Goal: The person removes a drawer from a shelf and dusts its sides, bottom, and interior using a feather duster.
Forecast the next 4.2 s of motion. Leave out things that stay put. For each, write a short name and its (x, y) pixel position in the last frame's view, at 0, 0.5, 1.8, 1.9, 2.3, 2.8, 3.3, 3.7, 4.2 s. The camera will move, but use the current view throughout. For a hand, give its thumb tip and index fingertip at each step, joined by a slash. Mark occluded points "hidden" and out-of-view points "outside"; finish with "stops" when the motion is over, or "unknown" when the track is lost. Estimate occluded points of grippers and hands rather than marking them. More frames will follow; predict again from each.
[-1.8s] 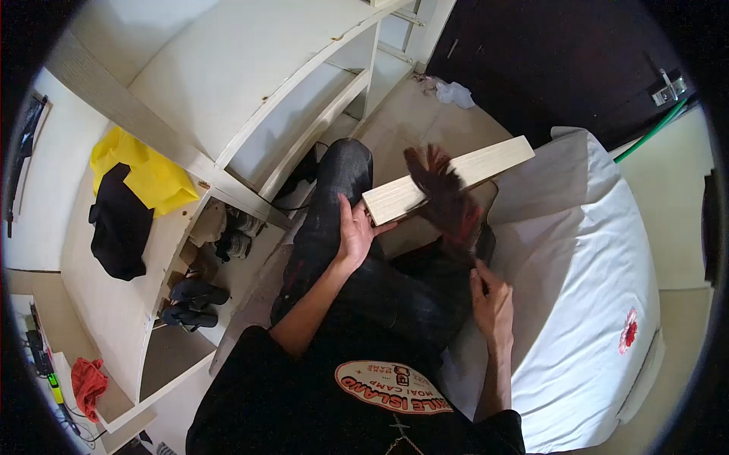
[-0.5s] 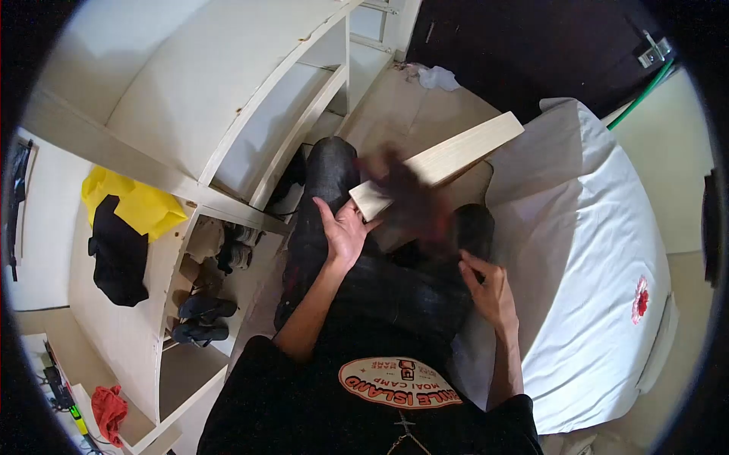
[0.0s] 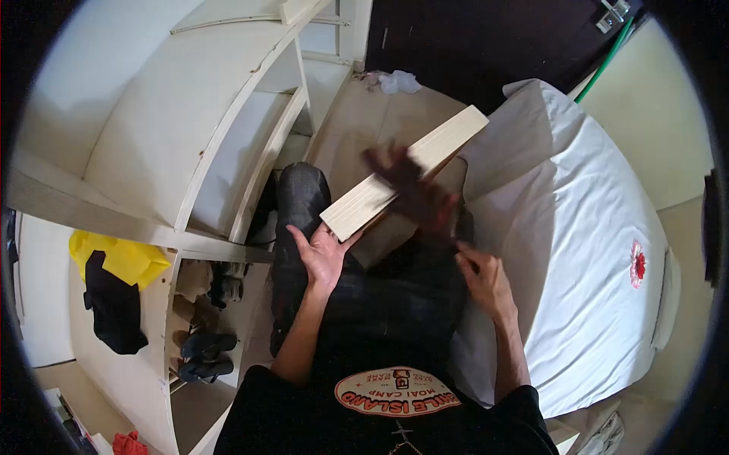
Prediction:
wooden drawer: (410, 180) (409, 178) (413, 179) (412, 179) (427, 181) (434, 180) (437, 119) (364, 122) (355, 172)
dark red feather duster: (419, 197) (432, 185) (486, 149) (465, 154) (506, 146) (549, 136) (562, 133) (570, 129) (490, 166)
left hand: (286, 226)/(339, 203) (287, 226)/(339, 205) (332, 218)/(341, 209) (341, 218)/(342, 209) (400, 216)/(370, 183) (441, 176)/(432, 152) (397, 85)/(383, 49) (232, 187)/(214, 152) (289, 203)/(283, 180)
right hand: (461, 256)/(460, 245) (468, 247)/(470, 236) (511, 196)/(508, 192) (510, 197)/(507, 192) (520, 193)/(518, 193) (546, 184)/(540, 183) (555, 183)/(547, 181) (560, 183)/(549, 181) (516, 244)/(511, 248)

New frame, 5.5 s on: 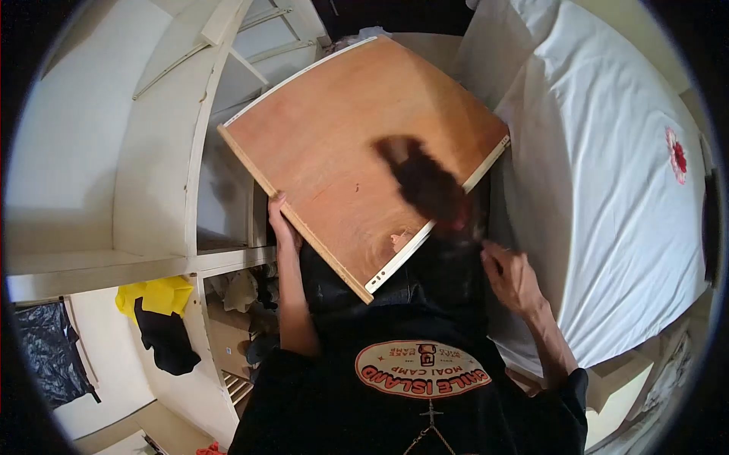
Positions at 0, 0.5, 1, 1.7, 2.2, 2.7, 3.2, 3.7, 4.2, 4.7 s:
wooden drawer: (364, 154) (366, 161) (361, 168) (364, 170) (355, 181) (358, 182) (356, 169) (358, 163) stops
dark red feather duster: (433, 191) (431, 181) (392, 250) (396, 214) (411, 198) (418, 201) (406, 225) (433, 203) (459, 171) (468, 150)
left hand: (280, 193)/(285, 187) (271, 213)/(279, 205) (266, 219)/(277, 208) (265, 220)/(278, 208) (258, 224)/(272, 214) (250, 235)/(262, 222) (255, 235)/(267, 210) (252, 235)/(262, 209) (251, 237)/(262, 215) (249, 236)/(260, 224)
right hand: (488, 257)/(486, 247) (495, 255)/(494, 241) (482, 255)/(477, 242) (489, 249)/(487, 237) (494, 250)/(482, 235) (495, 258)/(493, 248) (499, 239)/(498, 228) (520, 222)/(519, 211) (535, 206)/(534, 198) (540, 190)/(539, 184)

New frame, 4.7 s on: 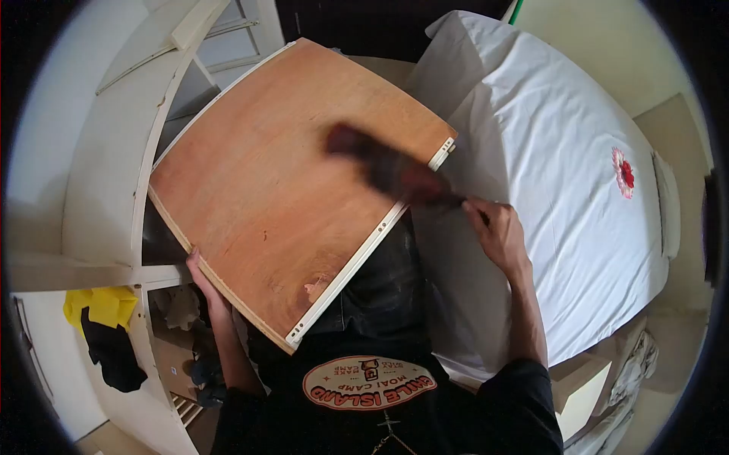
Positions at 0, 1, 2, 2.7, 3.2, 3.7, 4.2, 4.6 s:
wooden drawer: (296, 184) (295, 179) (292, 181) (297, 183) (293, 185) (288, 191) (284, 196) (278, 194)
dark red feather duster: (396, 173) (394, 158) (367, 129) (389, 106) (380, 114) (375, 123) (354, 134) (385, 122)
left hand: (189, 251)/(200, 241) (201, 255)/(210, 244) (205, 255)/(212, 249) (203, 253)/(213, 244) (205, 253)/(214, 245) (203, 251)/(211, 243) (192, 226)/(200, 220) (188, 230)/(193, 222)
right hand: (467, 209)/(467, 204) (472, 191)/(471, 189) (437, 164)/(437, 159) (434, 151)/(435, 147) (436, 144)/(438, 145) (435, 147)/(440, 146) (422, 155)/(427, 156) (422, 158)/(427, 156)

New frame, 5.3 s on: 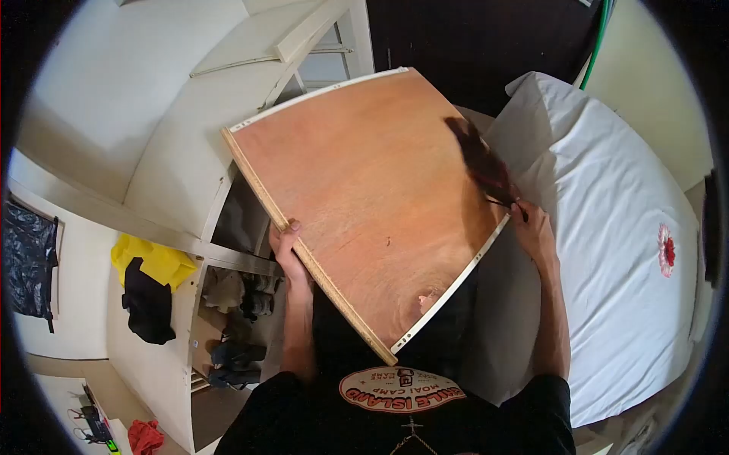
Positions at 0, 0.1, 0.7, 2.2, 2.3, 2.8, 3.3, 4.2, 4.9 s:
wooden drawer: (370, 199) (368, 189) (331, 191) (345, 210) (344, 211) (341, 212) (342, 213) (339, 208) (336, 204)
dark red feather duster: (485, 166) (499, 155) (433, 149) (399, 190) (384, 202) (382, 216) (389, 206) (385, 217) (345, 280)
left hand: (292, 226)/(291, 224) (280, 220)/(279, 216) (240, 252)/(246, 241) (277, 266)/(273, 254) (278, 264)/(272, 250) (252, 258)/(270, 235) (254, 260)/(268, 238) (254, 266)/(271, 247) (248, 274)/(272, 250)
right hand: (520, 203)/(519, 206) (529, 199)/(528, 202) (474, 199)/(473, 198) (450, 236)/(452, 235) (444, 248)/(444, 245) (437, 267)/(433, 258) (446, 266)/(445, 260) (447, 271)/(443, 263) (428, 286)/(425, 274)

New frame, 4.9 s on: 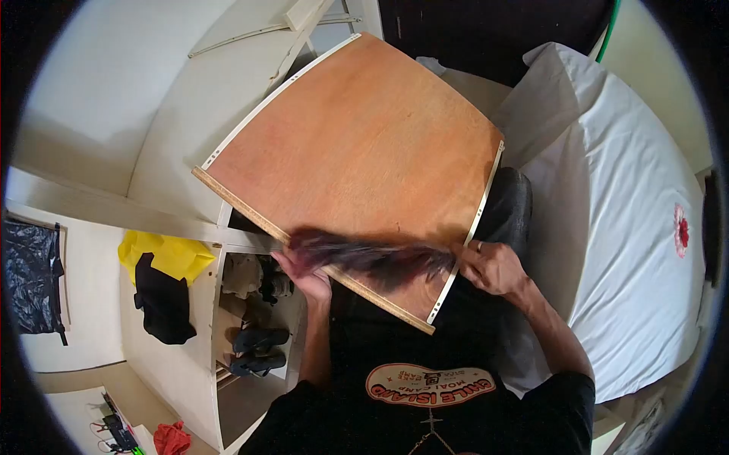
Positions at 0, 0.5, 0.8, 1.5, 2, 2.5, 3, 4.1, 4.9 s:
wooden drawer: (362, 176) (358, 179) (358, 176) (360, 171) (363, 169) (355, 168) (348, 165) (353, 167) (352, 180)
dark red feather duster: (376, 258) (404, 191) (397, 199) (468, 142) (484, 144) (487, 142) (441, 118) (427, 95) (406, 126)
left hand: (270, 258)/(295, 230) (303, 244)/(288, 229) (312, 245)/(286, 226) (311, 257)/(294, 232) (311, 259)/(291, 236) (316, 255)/(274, 229) (298, 232)/(272, 226) (288, 233)/(277, 222) (288, 229)/(285, 219)
right hand: (464, 262)/(461, 249) (473, 240)/(472, 227) (472, 240)/(471, 226) (479, 199)/(484, 198) (492, 196)/(498, 187) (495, 195)/(499, 183) (480, 169)/(481, 167) (467, 140)/(468, 138) (466, 161)/(462, 154)

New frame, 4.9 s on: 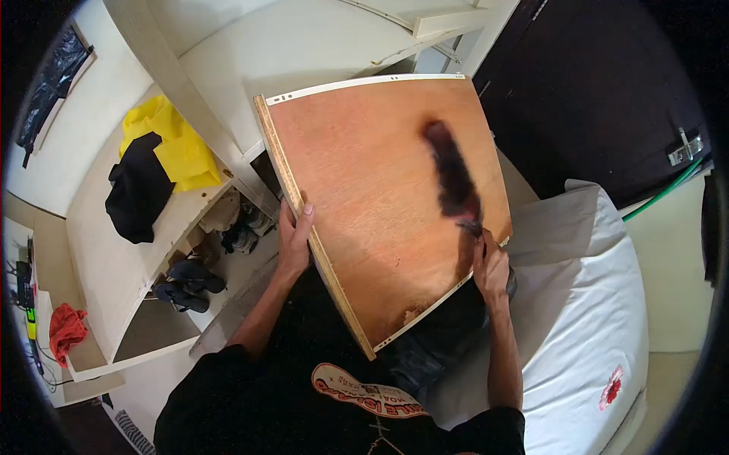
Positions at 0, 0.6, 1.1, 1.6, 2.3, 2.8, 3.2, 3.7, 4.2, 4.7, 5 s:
dark red feather duster: (454, 182) (450, 181) (369, 200) (397, 184) (384, 163) (384, 151) (358, 150) (422, 160) (396, 152) (354, 184) (405, 154)
left hand: (311, 204)/(307, 192) (307, 201)/(309, 191) (292, 202)/(312, 196) (287, 199)/(308, 186) stops
right hand: (482, 241)/(483, 233) (464, 248)/(464, 240) (437, 248)/(434, 241) (416, 261)/(418, 249) (402, 243)/(406, 235) (407, 228)/(412, 219) (405, 222)/(407, 216) (433, 234)/(439, 222) (431, 226)/(432, 221) (429, 231)/(430, 227) (436, 226)/(439, 221)

